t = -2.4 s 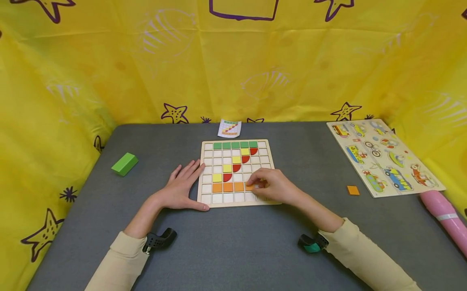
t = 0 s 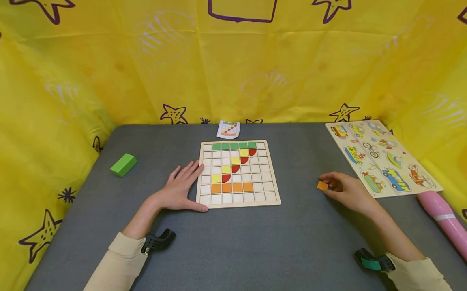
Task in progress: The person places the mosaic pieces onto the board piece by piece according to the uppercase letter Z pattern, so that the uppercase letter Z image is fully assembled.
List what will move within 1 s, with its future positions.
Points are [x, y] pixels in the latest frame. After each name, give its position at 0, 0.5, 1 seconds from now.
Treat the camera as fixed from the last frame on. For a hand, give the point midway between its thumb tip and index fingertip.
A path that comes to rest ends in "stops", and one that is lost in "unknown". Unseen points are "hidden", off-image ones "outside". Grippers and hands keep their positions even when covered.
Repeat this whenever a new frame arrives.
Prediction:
orange square mosaic tile: [323, 186] [316, 185] [292, 185]
right hand: [321, 185] [316, 185] [291, 185]

